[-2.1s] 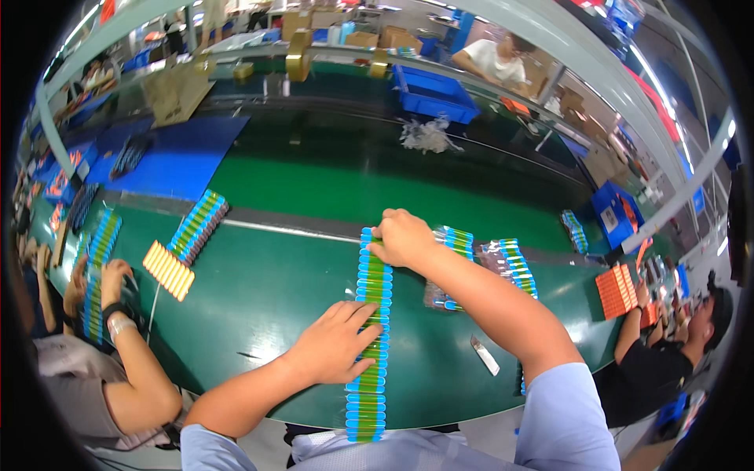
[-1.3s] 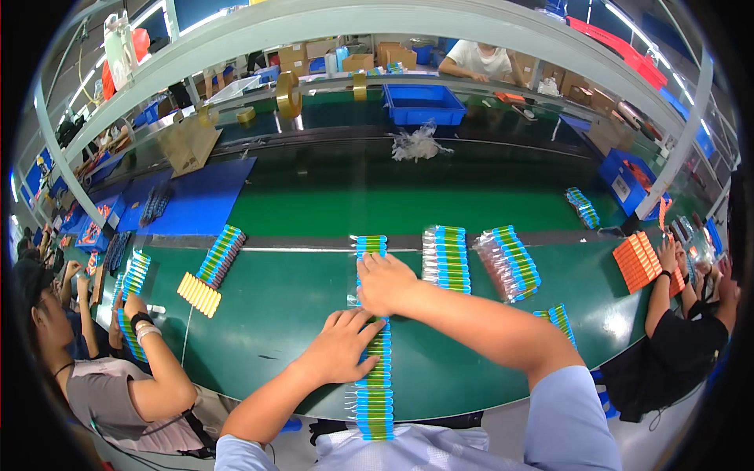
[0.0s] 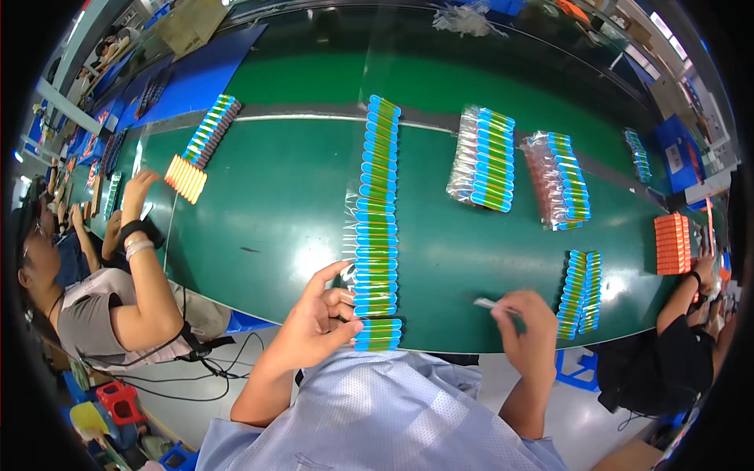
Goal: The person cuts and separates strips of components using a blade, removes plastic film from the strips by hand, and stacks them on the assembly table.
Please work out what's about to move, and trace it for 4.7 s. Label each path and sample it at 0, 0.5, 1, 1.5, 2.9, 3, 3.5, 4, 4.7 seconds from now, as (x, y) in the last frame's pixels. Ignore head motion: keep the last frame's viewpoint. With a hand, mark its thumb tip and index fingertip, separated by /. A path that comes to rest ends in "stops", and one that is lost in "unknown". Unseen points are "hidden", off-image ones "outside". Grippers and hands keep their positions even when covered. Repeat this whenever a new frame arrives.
white-handled blade: (489, 304) (410, 326) (400, 352) (411, 338) (550, 293) (592, 260) (565, 127) (516, 113) (496, 90)
long blue-green component strip: (377, 224) (378, 227) (406, 235) (404, 234) (383, 197) (371, 191) (371, 189) (368, 187) (364, 177)
short blue-green component strip: hidden hidden hidden hidden (445, 318) (488, 273) (501, 152) (488, 158) (486, 164)
left hand: (360, 328)/(344, 263) (368, 343)/(367, 294) (379, 353)/(380, 298) (388, 358)/(396, 299) (341, 351)/(350, 248) (355, 304)/(345, 251) (365, 288)/(355, 266) (364, 281)/(351, 252) (476, 276)/(469, 226)
right hand: (498, 311)/(505, 304) (433, 335)/(425, 323) (424, 356)/(426, 352) (433, 344)/(430, 340) (460, 317)/(503, 302) (504, 268)/(549, 260) (519, 133)/(544, 135) (509, 140)/(527, 125) (508, 133)/(514, 110)

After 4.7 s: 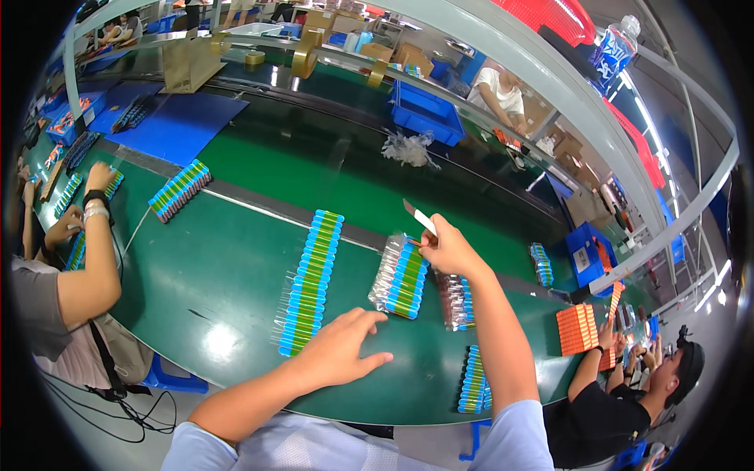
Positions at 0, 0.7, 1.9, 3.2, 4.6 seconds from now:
white-handled blade: (421, 218) (483, 200) (431, 209) (420, 237) (368, 290)
long blue-green component strip: (311, 283) (311, 283) (311, 283) (311, 283) (310, 299)
short blue-green component strip: (403, 277) (439, 279) (408, 270) (395, 268) (405, 265)
left hand: (390, 361)/(386, 323) (418, 311)/(414, 302) (400, 284)/(389, 256) (386, 246)/(378, 230) (295, 296)/(294, 252)
right hand: (425, 253)/(432, 235) (471, 252)/(479, 224) (428, 245)/(428, 226) (399, 257)/(423, 245) (384, 304)/(387, 298)

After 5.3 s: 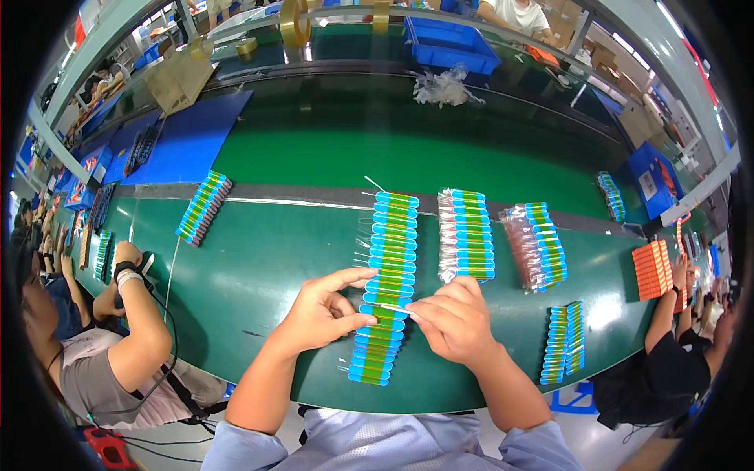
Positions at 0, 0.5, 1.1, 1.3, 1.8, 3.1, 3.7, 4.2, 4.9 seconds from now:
white-handled blade: (398, 310) (400, 310) (472, 288) (451, 296) (431, 301) (541, 196) (520, 188) (448, 304) (439, 329)
long blue-green component strip: (388, 288) (387, 290) (375, 236) (379, 238) (324, 210) (355, 227) (362, 236) (399, 301) (366, 300)
short blue-green component strip: hidden hidden (382, 333) (386, 332) (373, 298) (485, 223) (467, 236) stops
left hand: (370, 321)/(372, 271) (372, 322)/(374, 269) (371, 309)/(359, 245) (375, 301)/(356, 245) (338, 261)/(311, 224) (358, 271)/(351, 241) (357, 280)/(356, 254) (372, 326)/(382, 299) (386, 313)/(386, 292)
right hand: (419, 317)/(416, 309) (423, 320)/(418, 311) (456, 306)/(456, 301) (399, 329)/(429, 306) (389, 342)/(415, 313) (504, 208)/(520, 200) (493, 212)/(512, 205) (409, 323)/(429, 300) (492, 243)/(496, 226)

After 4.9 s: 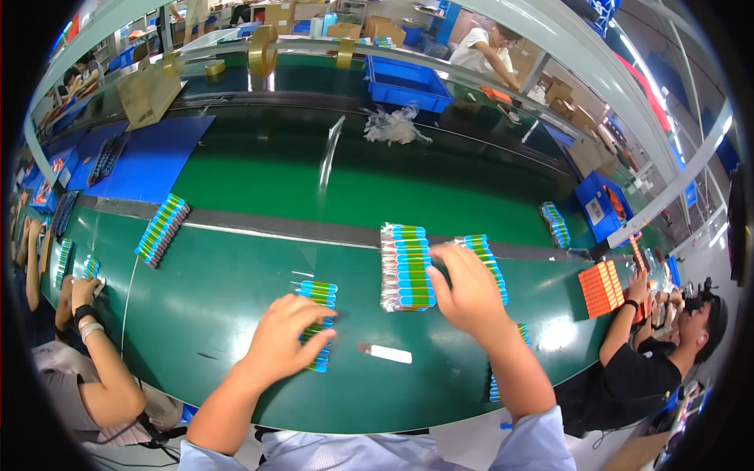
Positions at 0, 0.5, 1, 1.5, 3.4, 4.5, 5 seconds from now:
long blue-green component strip: (316, 326) (315, 320) (315, 320) (315, 320) (325, 336) (329, 369) (330, 376)
short blue-green component strip: (504, 366) (504, 366) (504, 366) (504, 366) (504, 366) (376, 334) (341, 282)
left hand: (335, 338)/(334, 318) (389, 250)/(384, 236) (392, 248)/(393, 227) (406, 256)/(401, 231) (172, 460)/(152, 432) (326, 374)/(333, 345) (320, 379)/(330, 348)
right hand: (433, 274)/(438, 259) (415, 273)/(423, 255) (418, 244)/(417, 233) (420, 235)/(422, 229) (336, 389)/(329, 364) (369, 339)/(367, 315) (333, 280)/(334, 262)

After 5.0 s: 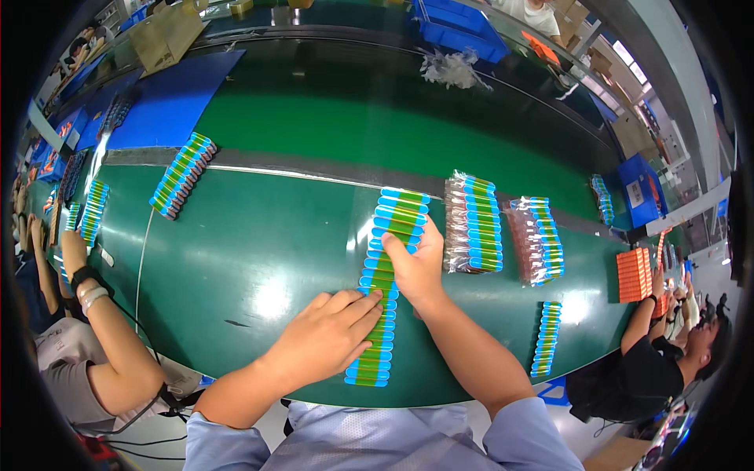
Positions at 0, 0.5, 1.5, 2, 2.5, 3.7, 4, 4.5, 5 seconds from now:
long blue-green component strip: (373, 341) (368, 339) (362, 331) (359, 298) (358, 293) (342, 305) (339, 333) (350, 330) (354, 331)
short blue-green component strip: (396, 235) (378, 236) (379, 236) (369, 240) (394, 251) hidden hidden hidden hidden
short blue-green component strip: hidden hidden hidden hidden hidden (623, 336) (522, 320) (390, 198) (389, 203)
left hand: (365, 347)/(379, 312) (366, 348)/(379, 313) (363, 344)/(375, 313) (357, 350)/(367, 321) (356, 325)/(373, 297) (372, 279)/(382, 248) (370, 293)/(375, 282) (371, 296)/(380, 267) (369, 304)/(375, 276)
right hand: (388, 233)/(390, 212) (373, 240)/(374, 216) (380, 239)/(376, 214) (377, 208)/(374, 197) (417, 261)/(430, 237) (607, 339)/(621, 321) (525, 326)/(536, 289) (394, 187)/(403, 172) (388, 197)/(395, 185)

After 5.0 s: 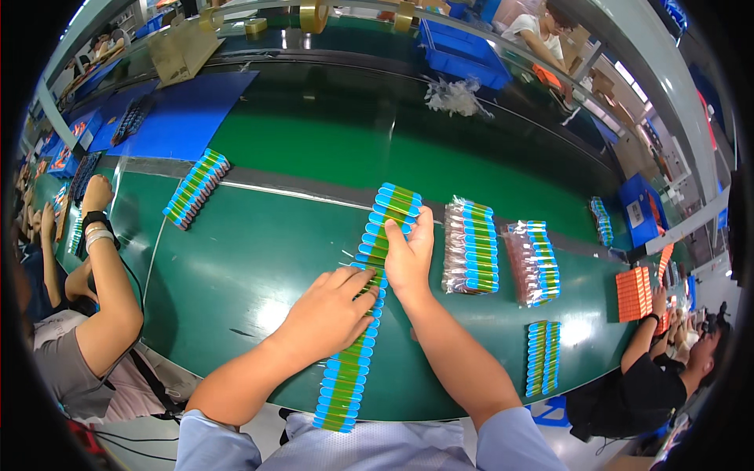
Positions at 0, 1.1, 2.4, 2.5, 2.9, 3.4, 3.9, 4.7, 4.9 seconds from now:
white-handled blade: (428, 334) (428, 334) (445, 349) (451, 352) (423, 367) (403, 394) (409, 396) (409, 408) (439, 396)
long blue-green component strip: (353, 347) (354, 325) (353, 312) (357, 314) (366, 317) (403, 318) (397, 313) (402, 293) (386, 293)
short blue-green component strip: (390, 226) (373, 237) (373, 237) (373, 237) (374, 245) (421, 246) (409, 245) (415, 246) (392, 248)
left hand: (368, 321)/(375, 294) (365, 332)/(371, 300) (339, 367)/(318, 327) (341, 372)/(320, 330) (358, 387)/(327, 336) (377, 399)/(373, 363) (384, 404)/(384, 369) (382, 406)/(384, 360) (381, 409)/(381, 358)
right hand: (390, 220)/(397, 209) (395, 210)/(396, 190) (462, 360)/(470, 355) (459, 368)/(467, 363) (438, 378)/(437, 370) (424, 400)/(420, 395) (427, 402)/(430, 399) (430, 412)/(428, 409) (458, 401)/(459, 399)

